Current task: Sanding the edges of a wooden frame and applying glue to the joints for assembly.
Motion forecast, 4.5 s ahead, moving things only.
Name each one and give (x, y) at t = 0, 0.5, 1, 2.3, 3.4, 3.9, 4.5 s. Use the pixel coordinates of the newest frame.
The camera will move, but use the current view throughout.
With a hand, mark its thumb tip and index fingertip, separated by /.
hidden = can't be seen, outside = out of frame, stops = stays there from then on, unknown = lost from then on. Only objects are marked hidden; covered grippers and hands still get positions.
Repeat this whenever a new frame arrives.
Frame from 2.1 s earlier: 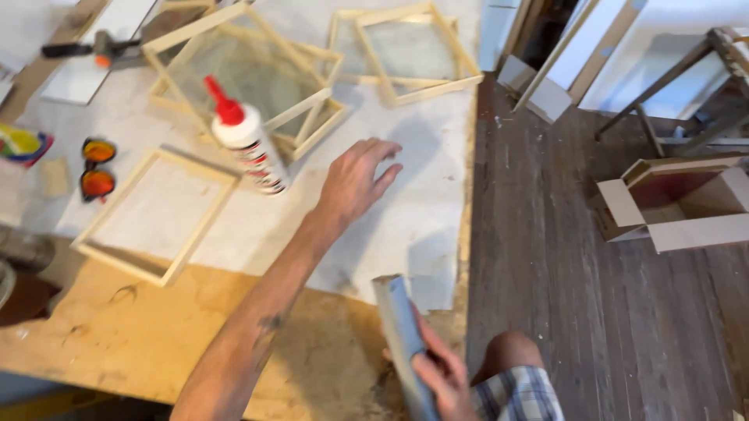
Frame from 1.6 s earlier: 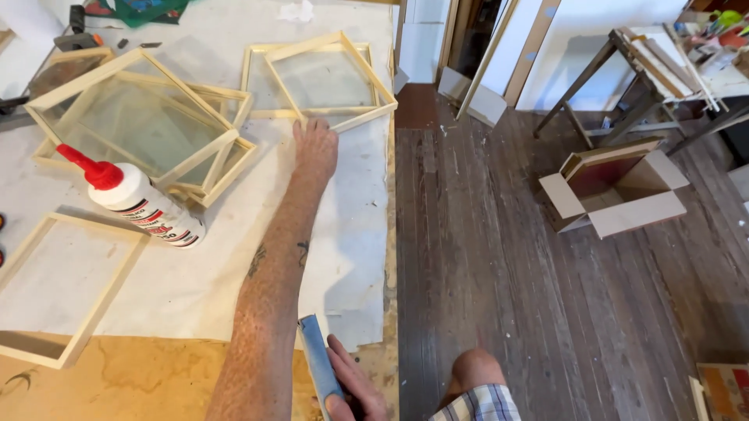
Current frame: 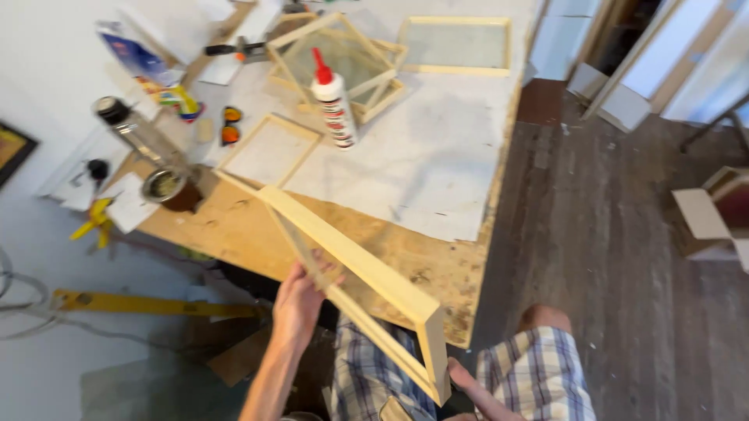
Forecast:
light wooden frame: (357, 292) (346, 285) (358, 264) (343, 255) (286, 332) outside outside
white glue bottle with red nozzle: (335, 109) (335, 109) (335, 109) (513, 224) hidden (560, 351) (547, 308)
small red glue cap: (316, 51) (316, 51) (316, 51) (340, 160) (368, 199) stops
blue sandpaper block: hidden (410, 411) (433, 178) (450, 194) stops
left hand: (315, 277)/(320, 255) (298, 269)/(304, 246) (287, 274)/(287, 262) (347, 170)/(350, 158) (385, 372)/(367, 378) outside outside

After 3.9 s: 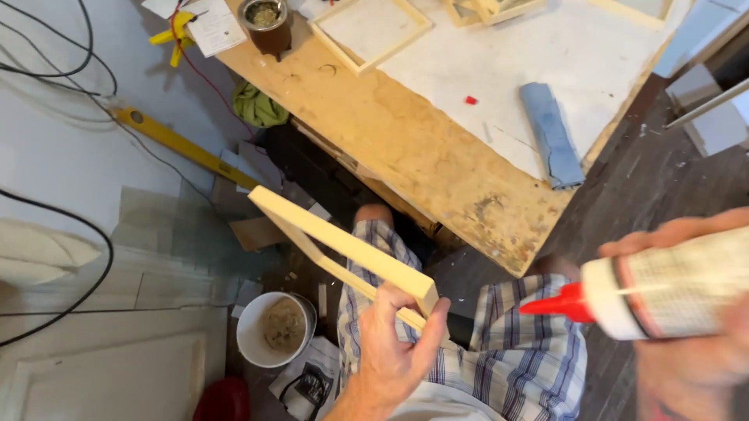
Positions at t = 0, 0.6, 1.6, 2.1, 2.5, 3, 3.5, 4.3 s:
light wooden frame: (345, 260) (381, 279) (396, 281) (410, 282) (412, 283) (409, 285) (395, 278) (296, 255)
white glue bottle with red nozzle: (667, 288) (690, 236) (687, 232) (685, 229) (687, 231) (691, 230) (675, 169) (460, 41)
left hand: (443, 302)/(426, 303) (493, 331)/(476, 325) (510, 332)/(495, 330) (518, 336)/(500, 329) (517, 334)/(502, 330) (516, 335)/(497, 330) (494, 320)/(476, 319) (385, 270)/(370, 277)
right hand: (705, 304)/(648, 252) outside/(699, 167) outside/(718, 147) outside/(717, 145) outside/(729, 148) outside/(740, 149) (734, 169)/(636, 140) (464, 63)/(445, 63)

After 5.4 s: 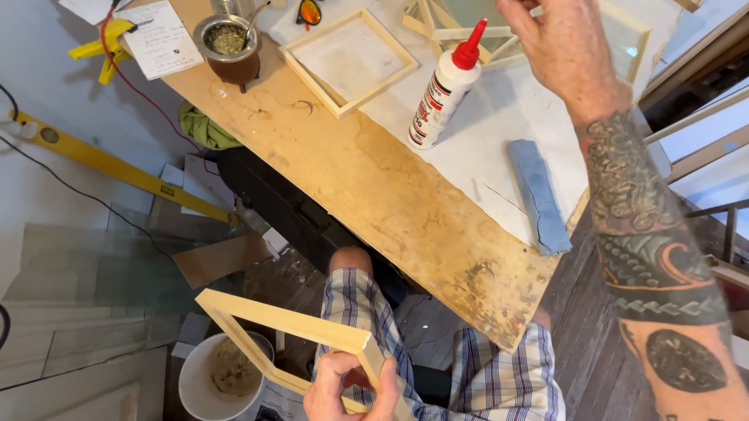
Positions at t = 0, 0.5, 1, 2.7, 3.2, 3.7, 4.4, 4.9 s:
light wooden frame: (298, 357) (317, 361) (349, 376) outside outside outside outside outside
left hand: (395, 360)/(369, 370) (403, 374)/(380, 376) (420, 396)/(394, 385) (475, 412)/outside outside outside outside outside

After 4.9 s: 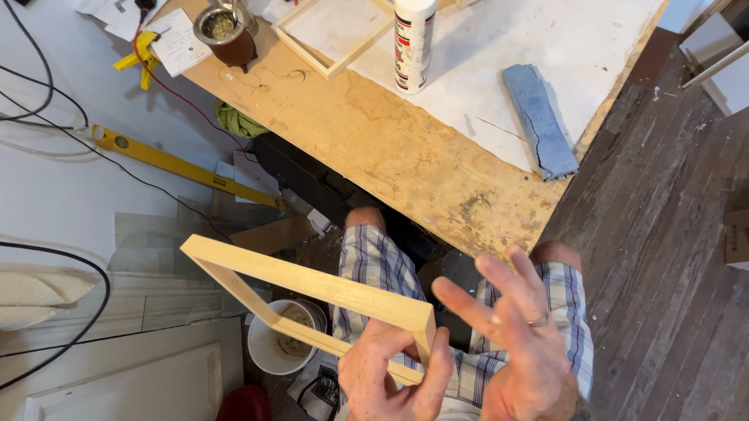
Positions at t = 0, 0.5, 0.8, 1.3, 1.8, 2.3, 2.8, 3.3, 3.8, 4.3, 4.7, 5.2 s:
light wooden frame: (311, 308) (332, 300) (306, 298) (343, 297) (360, 315) (360, 340) (355, 351) (349, 356) (384, 362) (393, 356) (397, 357) (379, 352)
left hand: (446, 327)/(429, 340) (445, 327)/(428, 335) (434, 311)/(428, 304) (308, 256)/(281, 268) (334, 335)/(322, 369) (419, 361)/(413, 295) (423, 352)/(416, 308) (432, 368)/(421, 312) (445, 369)/(441, 320) (447, 372)/(446, 318) (467, 391)/(456, 336) (437, 362)/(430, 317)
right hand: outside/(497, 320) outside/(493, 316) (474, 366)/(540, 254) (424, 389)/(519, 300) (423, 363)/(537, 307) (458, 392)/(560, 335) outside/(477, 347) outside/(461, 351) outside/(511, 361) outside/(588, 387) (508, 414)/(465, 245) outside/(557, 332)

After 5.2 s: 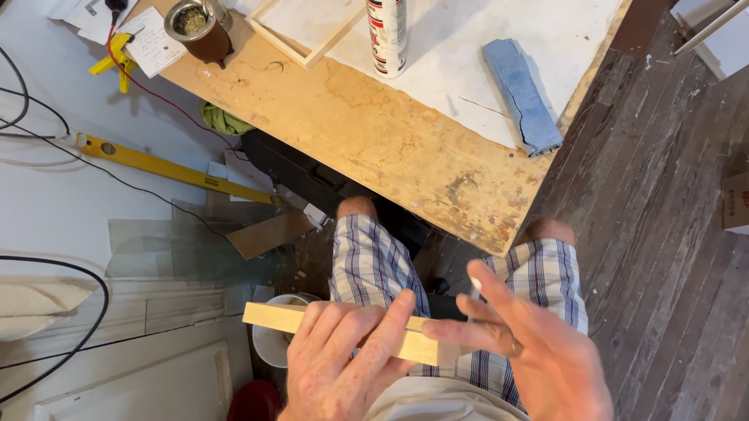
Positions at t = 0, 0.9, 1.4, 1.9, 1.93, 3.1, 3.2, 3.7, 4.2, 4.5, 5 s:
light wooden frame: (357, 332) (367, 298) (361, 296) (337, 294) (339, 295) (353, 325) (358, 325) (362, 328) (356, 329) (364, 330) (373, 328)
left hand: (415, 339)/(406, 294) (253, 295)/(254, 264) (412, 335)/(401, 276) (435, 324)/(442, 282) (436, 323)/(442, 282) (440, 340)/(447, 290) (442, 343)/(450, 291) (439, 339)/(450, 290) (435, 344)/(443, 291) (438, 346)/(445, 293) (430, 341)/(435, 290)
right hand: (536, 418)/(526, 299) (478, 310)/(610, 249) (440, 340)/(573, 293) (537, 394)/(627, 270) (542, 398)/(625, 275) outside/(563, 303) outside/(559, 299) outside/(622, 332) outside/(563, 340) outside/(588, 301) outside/(700, 300)

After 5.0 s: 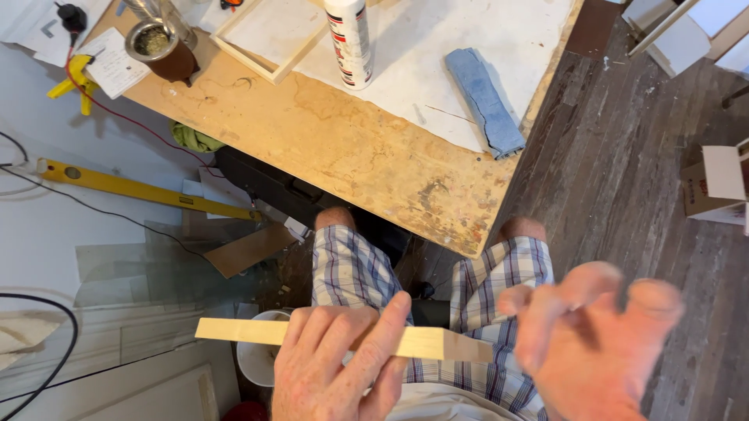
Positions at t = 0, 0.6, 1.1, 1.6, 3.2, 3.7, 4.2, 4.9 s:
light wooden frame: (342, 339) (358, 312) (351, 315) (341, 344) (327, 357) (325, 360) (329, 363) (332, 361)
left hand: (399, 347)/(402, 296) (259, 314)/(261, 276) (392, 358)/(384, 292) (354, 346)/(374, 299) (377, 350)/(385, 297) (387, 348)/(393, 294) (386, 351)/(392, 296) (381, 353)/(391, 302)
right hand: outside/(639, 289) (456, 322)/(568, 253) (414, 344)/(505, 290) outside/(512, 327) (619, 398)/(531, 248) (456, 385)/(453, 304) outside/(476, 339) (638, 323)/(480, 245)

